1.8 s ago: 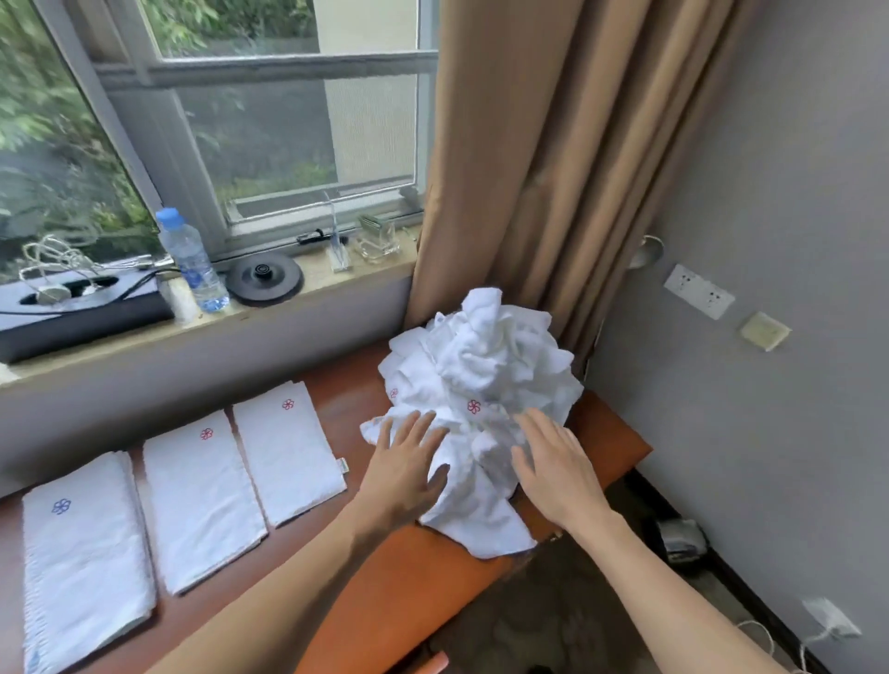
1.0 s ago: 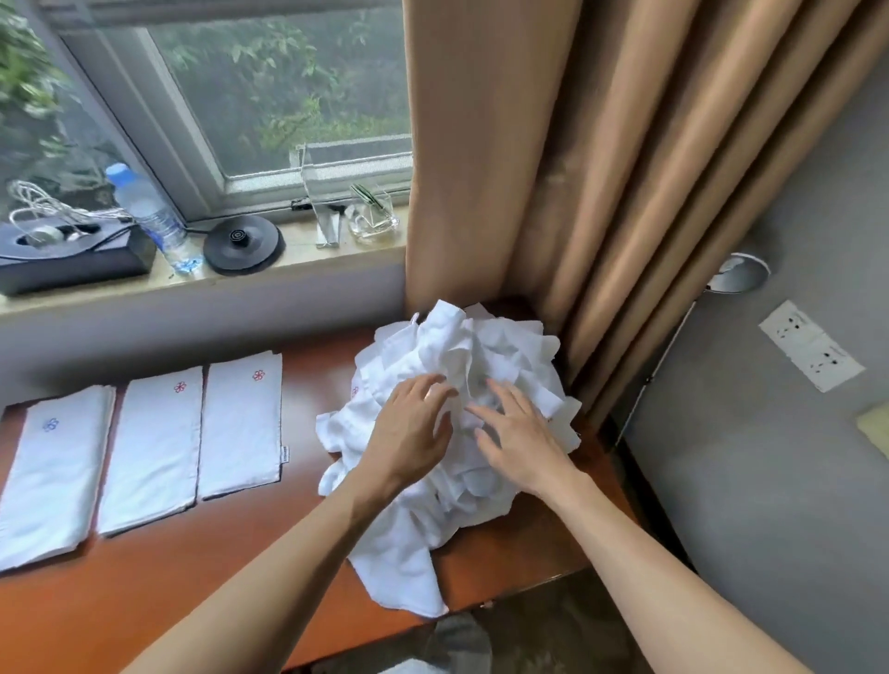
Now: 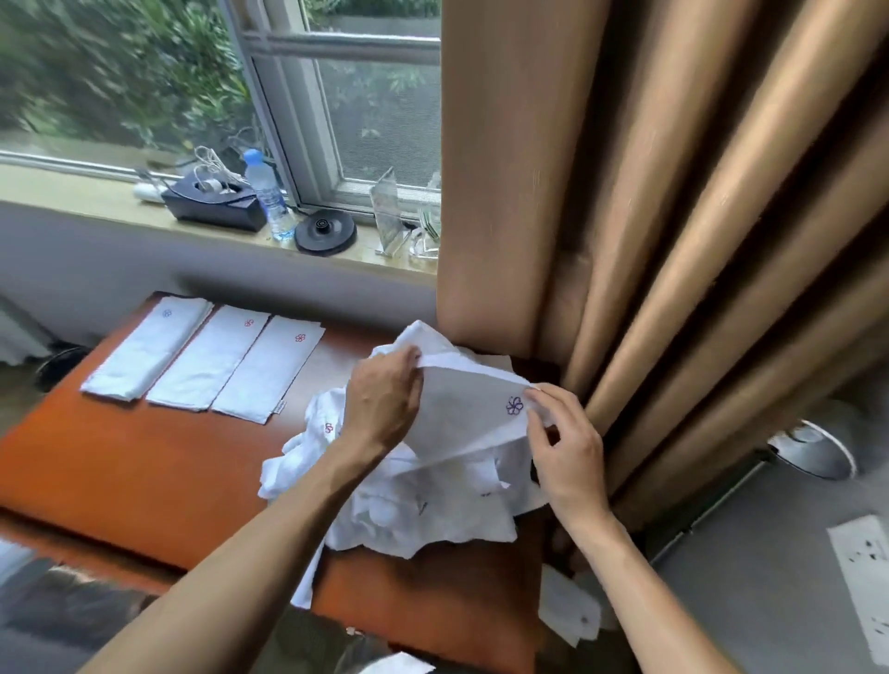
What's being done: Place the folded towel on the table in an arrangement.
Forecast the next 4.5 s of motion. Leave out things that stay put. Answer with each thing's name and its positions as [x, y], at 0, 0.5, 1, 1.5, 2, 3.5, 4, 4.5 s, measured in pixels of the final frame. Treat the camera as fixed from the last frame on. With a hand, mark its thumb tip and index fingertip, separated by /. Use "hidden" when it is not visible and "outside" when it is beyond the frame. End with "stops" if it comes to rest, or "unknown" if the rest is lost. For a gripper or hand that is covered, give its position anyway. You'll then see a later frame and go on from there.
white towel with grey flower: [465, 410] [536, 396] [554, 401] [563, 460] [571, 479] [593, 459] [500, 436] [203, 365]
left hand: [412, 366]/[412, 367] [478, 294]/[473, 287] [520, 363]/[548, 345] [564, 389]/[563, 390] [584, 394]/[561, 409] [578, 378]/[594, 383] [421, 319]/[429, 320] [96, 278]/[93, 271]
right hand: [536, 411]/[529, 392] [594, 340]/[585, 324] [581, 367]/[569, 348] [583, 385]/[584, 359] [599, 410]/[598, 377] [649, 382]/[629, 354] [539, 344]/[545, 343] [262, 276]/[250, 251]

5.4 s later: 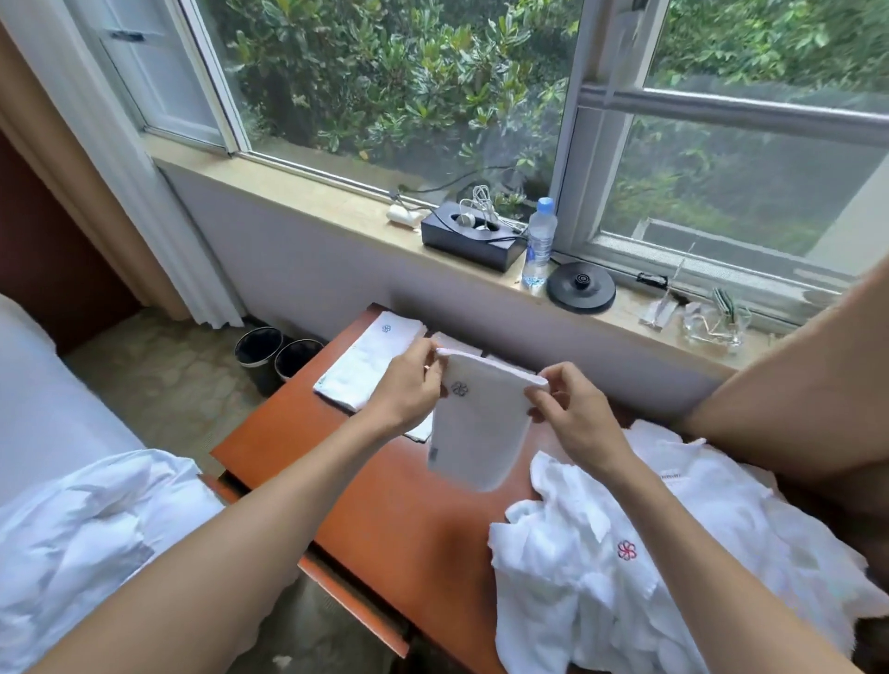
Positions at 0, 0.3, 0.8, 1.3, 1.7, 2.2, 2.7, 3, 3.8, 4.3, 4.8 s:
left hand: [443, 357]/[445, 365] [441, 362]/[442, 365] [457, 324]/[456, 333] [485, 335]/[489, 337] [472, 367]/[483, 351] [474, 381]/[468, 363] [461, 401]/[461, 381] [441, 436]/[433, 424] [432, 430]/[426, 432] [455, 402]/[448, 399] [462, 394]/[454, 390]
right hand: [530, 389]/[539, 389] [515, 378]/[512, 383] [512, 348]/[509, 356] [521, 373]/[532, 364] [506, 393]/[521, 385] [507, 411]/[519, 407] [488, 444]/[499, 435] [474, 449]/[487, 433] [463, 465]/[486, 439] [497, 419]/[499, 422] [508, 424]/[506, 431]

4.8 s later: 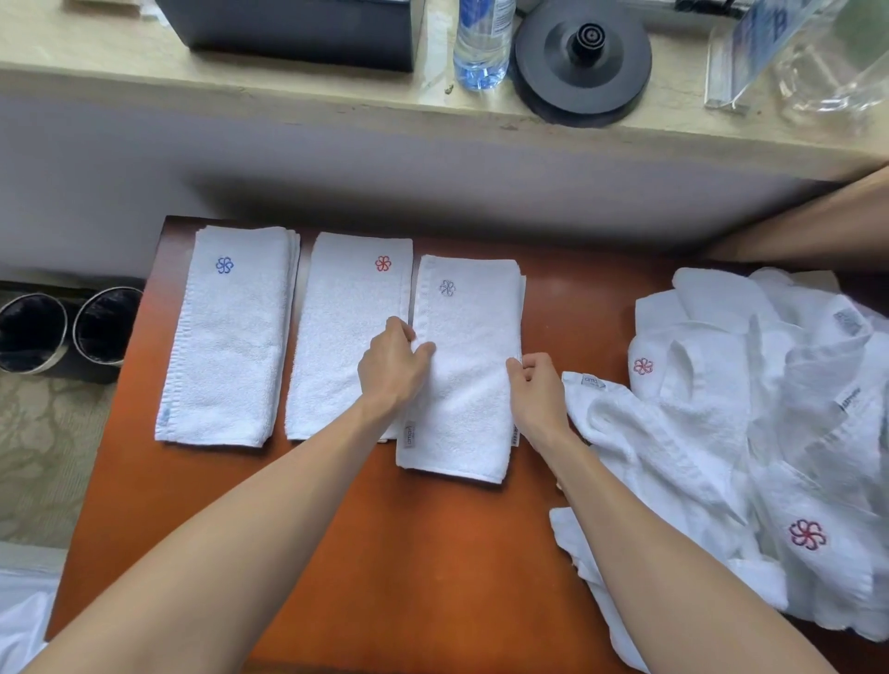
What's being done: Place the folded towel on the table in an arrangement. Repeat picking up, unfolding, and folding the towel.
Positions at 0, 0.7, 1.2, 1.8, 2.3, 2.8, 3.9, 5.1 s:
white towel with grey flower: [461, 368] [465, 367] [469, 354] [466, 329] stops
left hand: [425, 341]/[407, 336] [442, 281]/[424, 263] [441, 267]/[434, 246] [442, 418]/[447, 370] [637, 607]/[647, 538] outside outside outside
right hand: [515, 358]/[516, 369] [514, 300]/[517, 310] [515, 286]/[522, 293] [519, 435]/[511, 407] [731, 649]/[725, 581] outside outside outside

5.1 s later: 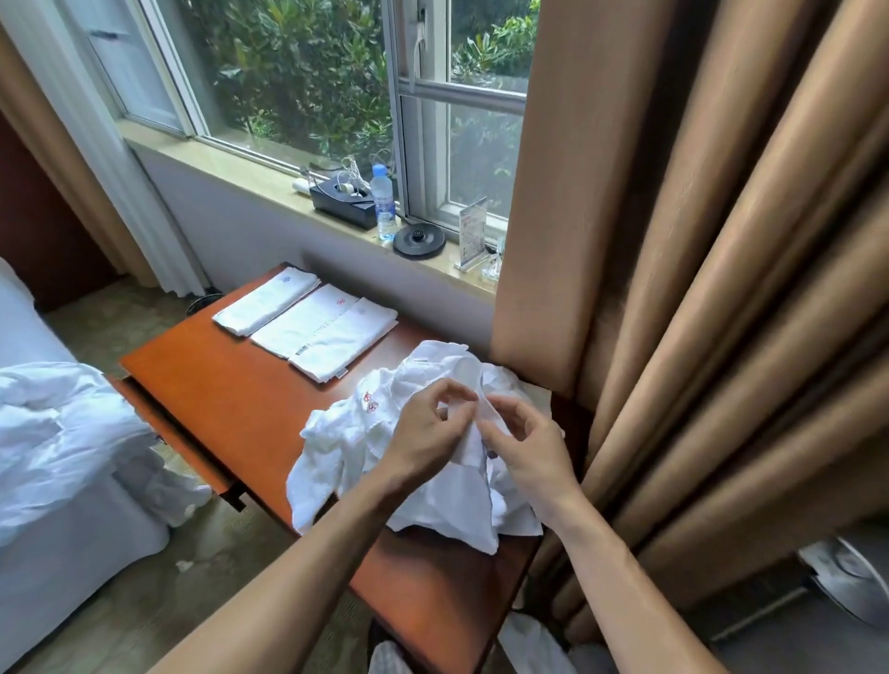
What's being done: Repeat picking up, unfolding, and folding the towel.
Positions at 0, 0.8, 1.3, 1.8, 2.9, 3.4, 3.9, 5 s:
white towel with purple flower: [463, 479] [497, 495] [504, 502] [503, 502] [492, 462] [487, 480] [408, 471] outside
left hand: [467, 403]/[476, 400] [515, 428]/[502, 428] [517, 432]/[502, 435] [525, 439]/[510, 409] [448, 395]/[463, 393] [429, 398]/[450, 396] [387, 399]/[394, 382] outside
right hand: [479, 420]/[479, 401] [536, 426]/[518, 404] [520, 438]/[515, 406] [518, 429]/[505, 413] [547, 424]/[557, 422] [539, 415]/[533, 397] [428, 417]/[421, 407] outside/[5, 417]

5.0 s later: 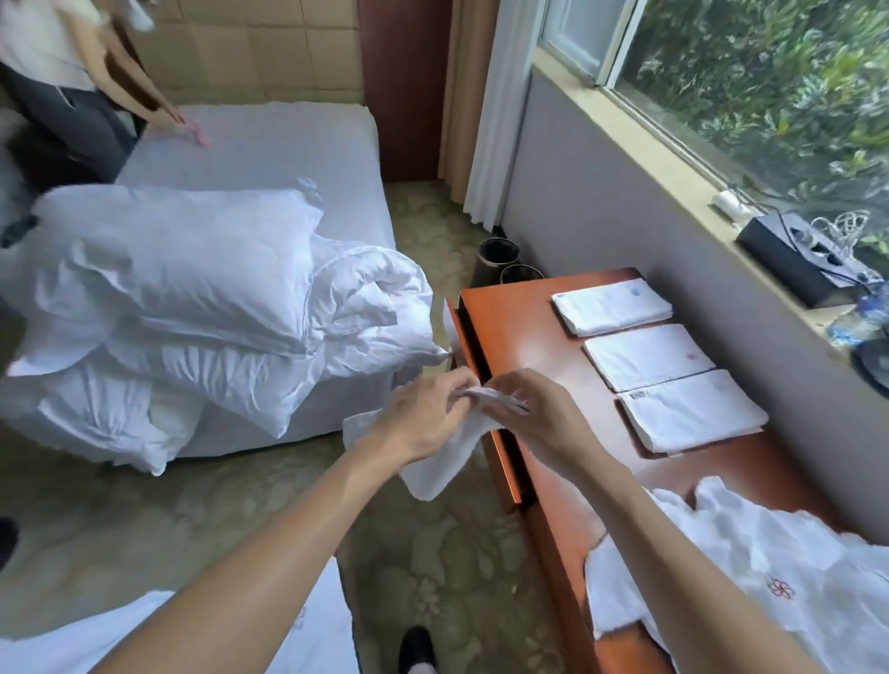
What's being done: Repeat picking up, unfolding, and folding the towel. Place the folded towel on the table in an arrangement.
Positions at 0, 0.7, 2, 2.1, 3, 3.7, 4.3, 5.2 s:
white towel with purple flower: [447, 445] [462, 319] [547, 300] [566, 312] [614, 371] [607, 376] [604, 370] [627, 364]
left hand: [471, 392]/[477, 396] [454, 282]/[442, 290] [568, 239]/[557, 238] [582, 247]/[575, 248] [668, 305]/[672, 308] [670, 329]/[678, 320] [603, 339]/[623, 338] [588, 345]/[612, 345]
right hand: [485, 402]/[488, 391] [499, 293]/[498, 295] [581, 244]/[576, 242] [597, 255]/[592, 255] [689, 349]/[683, 337] [669, 352]/[691, 348] [610, 370]/[629, 365] [597, 367]/[621, 361]

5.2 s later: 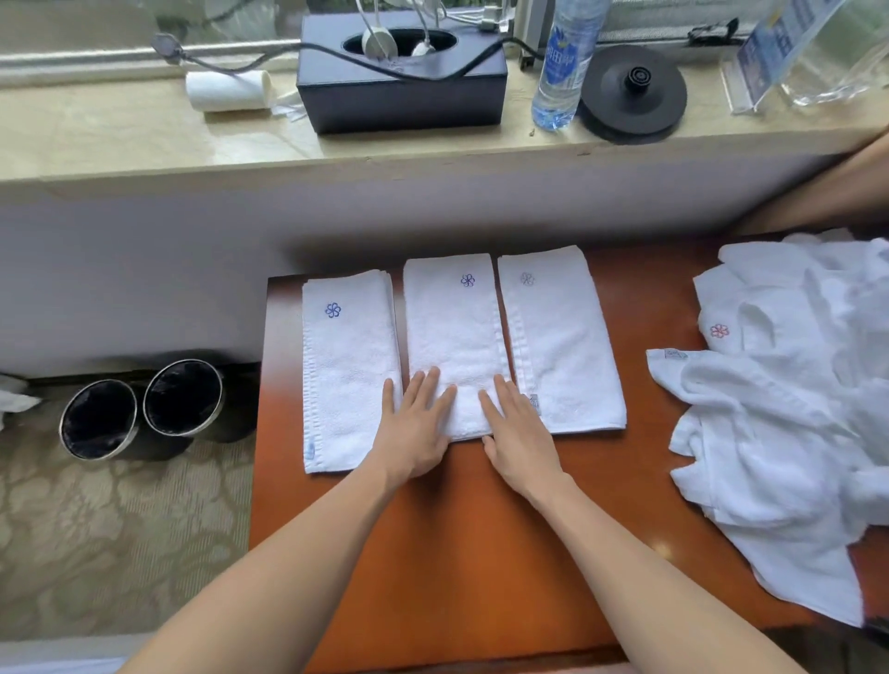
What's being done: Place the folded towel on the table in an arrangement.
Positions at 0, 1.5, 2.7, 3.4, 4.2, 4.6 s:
white towel with purple flower: [456, 347] [432, 344] stops
left hand: [444, 424]/[448, 381] outside/[866, 655] outside outside outside outside
right hand: [490, 429]/[486, 384] outside outside outside outside outside

